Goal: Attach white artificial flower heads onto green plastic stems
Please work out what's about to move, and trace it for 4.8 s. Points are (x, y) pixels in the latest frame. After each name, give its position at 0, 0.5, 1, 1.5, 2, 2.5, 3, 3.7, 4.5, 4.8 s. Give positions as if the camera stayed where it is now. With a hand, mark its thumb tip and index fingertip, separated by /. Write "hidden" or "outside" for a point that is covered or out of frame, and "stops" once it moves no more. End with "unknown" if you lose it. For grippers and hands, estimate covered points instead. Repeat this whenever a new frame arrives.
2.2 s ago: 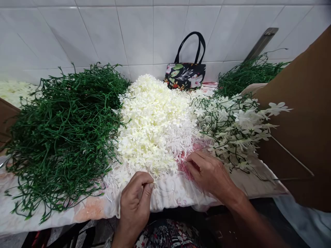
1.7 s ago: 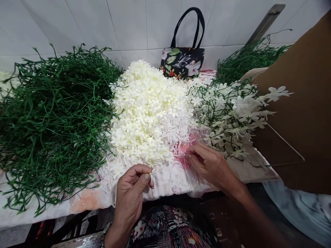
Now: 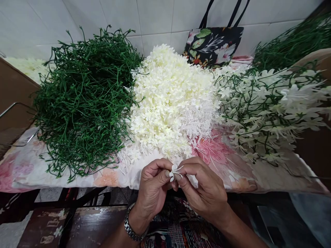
white artificial flower head: (174, 173) (172, 172) (170, 172) (187, 157) (185, 158) (190, 156) (189, 156) (189, 155) (188, 156) (196, 160)
green branched plastic stem: hidden hidden hidden (98, 163) (108, 162) (163, 155) (160, 154) (158, 150) (155, 153) (158, 160)
green branched plastic stem: hidden hidden hidden hidden hidden (160, 143) (158, 147) (156, 144) (143, 149) (152, 152)
left hand: (175, 171)/(172, 170) (173, 169)/(171, 172) (169, 168)/(171, 174) (103, 160)/(108, 155) (100, 158)/(107, 155) (153, 158)/(164, 151) (143, 145)/(151, 147) (142, 141)/(146, 142) (126, 141)/(129, 137) (148, 153)/(148, 153)
right hand: (179, 173)/(177, 176) (179, 172)/(177, 173) (175, 171)/(169, 173) (190, 163)/(190, 159) (189, 160)/(188, 161) (194, 156)/(192, 158) (194, 156)/(192, 159) (194, 156)/(193, 159) (193, 157)/(192, 160) (200, 157)/(200, 162)

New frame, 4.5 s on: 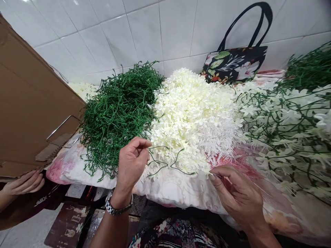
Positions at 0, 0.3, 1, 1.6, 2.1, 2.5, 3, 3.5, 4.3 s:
white artificial flower head: (207, 173) (215, 178) (209, 187) (205, 193) (203, 191) (199, 178) (196, 176) (199, 177) (195, 173)
green branched plastic stem: (173, 165) (177, 173) (195, 187) (192, 196) (196, 197) (194, 186) (193, 183) (193, 183) (186, 179)
green branched plastic stem: (161, 160) (170, 165) stops
left hand: (149, 151)/(152, 148) (168, 165)/(168, 165) (193, 186)/(203, 183) (194, 187)/(193, 190) (194, 187)/(197, 194) (195, 179)/(198, 183) (191, 178)/(194, 184) (192, 177)/(193, 182) (199, 176)/(194, 174)
right hand: (212, 175)/(211, 178) (220, 176)/(219, 181) (214, 187)/(211, 192) (212, 193)/(209, 199) (211, 190)/(207, 199) (204, 178)/(203, 184) (200, 176)/(199, 183) (202, 179)/(200, 174) (203, 176)/(202, 163)

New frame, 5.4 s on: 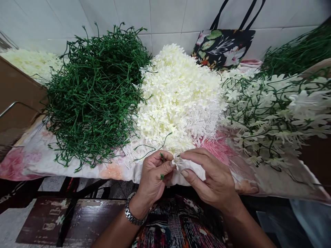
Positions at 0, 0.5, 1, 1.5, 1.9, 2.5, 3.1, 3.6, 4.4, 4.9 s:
white artificial flower head: (176, 163) (179, 165) (183, 165) (185, 167) (184, 166) (180, 166) (179, 164) (178, 163) (175, 166) (174, 167)
thin white plastic stamen: (179, 161) hidden hidden hidden hidden hidden hidden hidden (178, 167) (177, 170)
green branched plastic stem: (163, 167) (166, 170) (172, 172) (179, 175) (179, 175) (176, 175) (174, 177) (175, 175) (165, 178) (163, 181)
left hand: (181, 162)/(172, 163) (181, 165)/(174, 166) (178, 164)/(182, 167) (178, 169)/(188, 174) (175, 168)/(185, 168) (175, 163)/(178, 169) (173, 164)/(177, 171) (173, 162)/(176, 170) (174, 166)/(174, 170) (174, 165)/(174, 171)
right hand: (184, 167)/(178, 157) (183, 173)/(177, 159) (189, 165)/(187, 170) (193, 166)/(191, 173) (190, 166)/(188, 172) (184, 164)/(183, 168) (182, 163)/(180, 168) (181, 161)/(180, 166) (181, 168)/(176, 166) (181, 166)/(176, 168)

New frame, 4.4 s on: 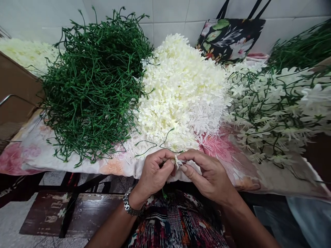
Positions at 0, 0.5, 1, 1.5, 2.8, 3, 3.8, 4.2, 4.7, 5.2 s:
left hand: (176, 162)/(176, 166) (176, 161)/(176, 167) (177, 162)/(177, 168) (175, 163)/(176, 167) (171, 160)/(177, 159) (172, 160)/(178, 164) (174, 161)/(180, 168) (175, 161)/(181, 171) (174, 159)/(179, 167) (173, 160)/(178, 166)

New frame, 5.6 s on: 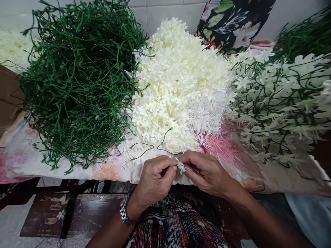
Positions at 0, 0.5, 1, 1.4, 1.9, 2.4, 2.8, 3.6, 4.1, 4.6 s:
white artificial flower head: (180, 166) (180, 165) (180, 165) (179, 164) (179, 165) (178, 164) (176, 164) (181, 160) stops
green branched plastic stem: (168, 183) (170, 183) (171, 182) (169, 184) (167, 187) (166, 186) (164, 185) (170, 179) (173, 177) (173, 178)
right hand: (184, 164)/(179, 168) (184, 164)/(180, 169) (184, 164)/(181, 169) (184, 163)/(180, 168) (186, 173)/(182, 167) (185, 165)/(180, 169) (181, 162)/(178, 167) (188, 163)/(184, 166) (189, 160)/(184, 165) (186, 162)/(181, 165)

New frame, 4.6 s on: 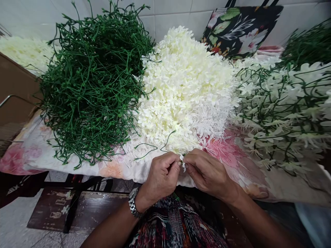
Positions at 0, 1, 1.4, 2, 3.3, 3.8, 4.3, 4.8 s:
white artificial flower head: (183, 162) (184, 165) (184, 164) (181, 163) (201, 155) (193, 154) (182, 169) (175, 176)
green branched plastic stem: (175, 178) (175, 185) (175, 184) (175, 180) (194, 159) (188, 157) (186, 163) (185, 169)
white artificial flower head: hidden hidden hidden hidden hidden (202, 149) (200, 163) (197, 172)
thin white plastic stamen: hidden hidden hidden hidden hidden (214, 155) (205, 161) (201, 171)
left hand: (176, 162)/(175, 173) (176, 165)/(183, 171) (176, 165)/(183, 172) (174, 163)/(177, 171) (185, 158)/(199, 154) (192, 151)/(198, 155) (193, 163)/(198, 170) (187, 170)/(196, 172)
right hand: (188, 163)/(183, 167) (191, 167)/(186, 172) (190, 163)/(186, 167) (188, 162)/(184, 165) (214, 150)/(212, 156) (224, 157)/(220, 161) (213, 163)/(207, 167) (207, 172)/(201, 177)

